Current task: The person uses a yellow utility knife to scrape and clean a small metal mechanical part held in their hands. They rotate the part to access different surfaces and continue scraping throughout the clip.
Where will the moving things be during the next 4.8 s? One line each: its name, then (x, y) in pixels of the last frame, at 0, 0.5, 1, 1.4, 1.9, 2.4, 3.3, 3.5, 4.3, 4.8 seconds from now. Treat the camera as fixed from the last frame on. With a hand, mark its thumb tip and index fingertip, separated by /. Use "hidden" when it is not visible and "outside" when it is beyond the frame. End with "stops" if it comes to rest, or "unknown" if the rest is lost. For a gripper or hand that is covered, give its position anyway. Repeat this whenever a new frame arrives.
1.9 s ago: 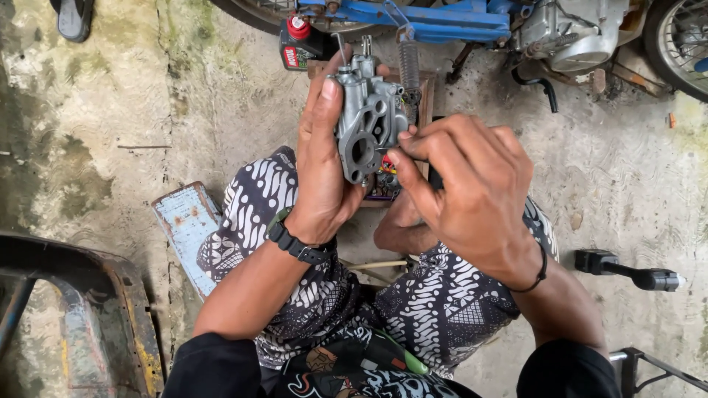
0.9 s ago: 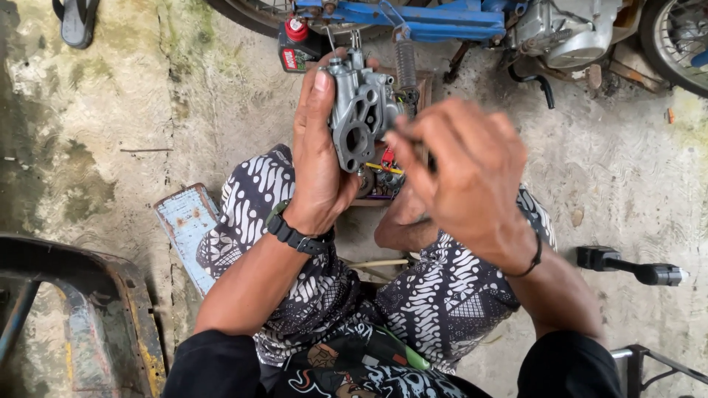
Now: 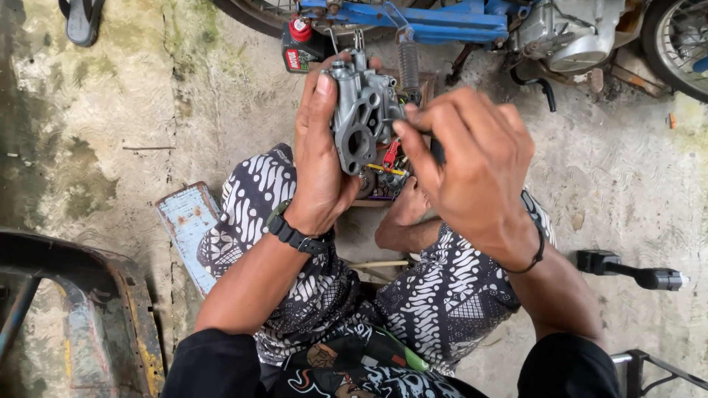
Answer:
gray metal carburetor: (362, 111) (366, 114) (352, 117) (317, 143) (317, 133) (312, 131) (336, 121) (341, 122) (347, 123) (353, 125)
yellow utility knife: (436, 148) (441, 147) (429, 158) (417, 169) (413, 162) (425, 140) (413, 155) (421, 163) (434, 159) (443, 156)
left hand: (326, 79)/(351, 65) (335, 82)/(361, 62) (318, 86)/(344, 65) (282, 117)/(295, 79) (309, 109)/(311, 72) (321, 115)/(308, 73) (349, 121)/(333, 80) (356, 132)/(339, 88) (350, 138)/(337, 83) (369, 150)/(350, 90)
right hand: (392, 123)/(419, 128) (402, 122)/(426, 126) (383, 135)/(410, 139) (365, 147)/(392, 141) (363, 132)/(391, 138) (359, 122)/(388, 142) (381, 151)/(399, 147) (384, 153)/(401, 157) (387, 142)/(412, 147) (384, 144)/(414, 156)

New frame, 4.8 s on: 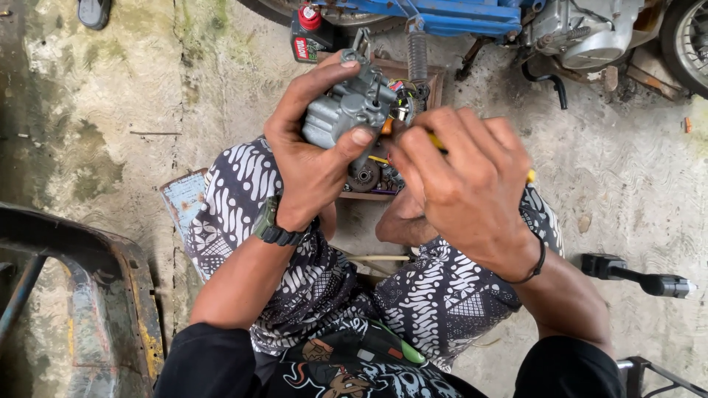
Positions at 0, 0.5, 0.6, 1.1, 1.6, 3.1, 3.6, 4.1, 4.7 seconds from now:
gray metal carburetor: (350, 106) (350, 108) (349, 110) (353, 110) (350, 114) (328, 93) (341, 102) stops
yellow utility knife: (442, 144) (424, 150) (431, 152) (435, 155) (438, 157) (472, 140) (480, 180) (461, 183) (439, 188)
left hand: (365, 132)/(349, 70) (343, 127)/(344, 77) (337, 130)/(340, 77) (333, 140)/(341, 75) (343, 145)/(343, 81) (269, 69)/(309, 50) (290, 79)/(317, 78) (318, 72)/(326, 80) (334, 89)/(330, 87)
right hand: (383, 130)/(412, 143) (386, 142)/(407, 147) (386, 143)/(403, 150) (389, 146)/(419, 153) (385, 139)/(411, 162) (492, 133)/(456, 62) (436, 157)/(440, 116) (423, 162)/(406, 148) (387, 165)/(392, 137)

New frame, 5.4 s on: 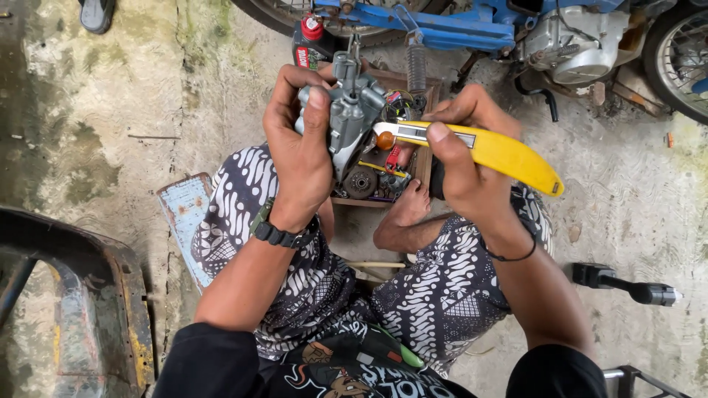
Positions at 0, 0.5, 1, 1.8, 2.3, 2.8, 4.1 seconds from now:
gray metal carburetor: (348, 115) (348, 114) (362, 124) (358, 144) (357, 146) (360, 140) (352, 149)
yellow utility knife: (481, 151) (492, 200) (473, 235) (468, 261) (461, 270) (439, 279) (452, 277)
left hand: (320, 90)/(327, 93) (302, 96)/(322, 94) (327, 121)/(341, 108) (304, 144)/(340, 123) (306, 142)/(339, 125) (310, 143)/(339, 120) (315, 131)/(331, 142)
right hand: (432, 123)/(448, 131) (450, 176)/(472, 153) (432, 218)/(419, 193) (409, 240)/(403, 209) (419, 244)/(402, 210) (402, 232)/(395, 213) (397, 221)/(428, 220)

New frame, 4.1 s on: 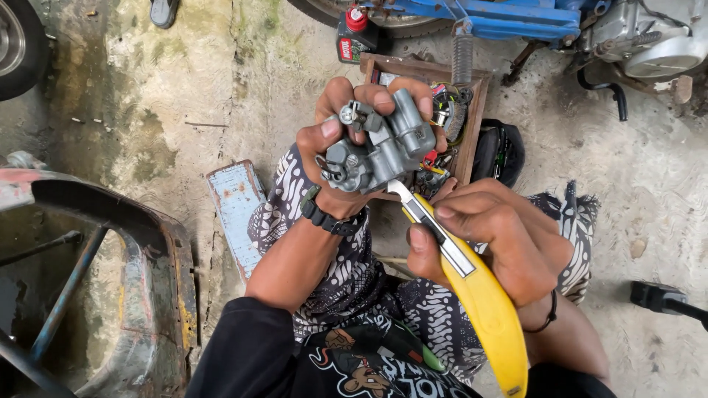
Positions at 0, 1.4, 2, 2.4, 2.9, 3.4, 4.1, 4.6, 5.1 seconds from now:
gray metal carburetor: (376, 146) (382, 160) (376, 150) (378, 152) (380, 157) (379, 151) (369, 148) (376, 134) (374, 144)
yellow utility knife: (470, 287) (479, 304) (490, 250) (457, 295) (476, 306) (495, 268) (537, 268) (458, 273) (436, 294)
left hand: (339, 127)/(355, 138) (344, 141)/(393, 132) (331, 131)/(361, 126) (334, 132)/(369, 126) (339, 137)/(355, 141) (339, 134)/(364, 129) (318, 122)/(367, 106) (336, 107)/(382, 93) (337, 118)/(377, 113)
right hand: (417, 223)/(450, 224) (414, 231)/(446, 233) (433, 205)/(457, 205) (409, 240)/(438, 236) (414, 230)/(440, 228) (435, 209)/(462, 211) (493, 239)/(535, 234) (414, 245)/(433, 215) (403, 253)/(409, 234)

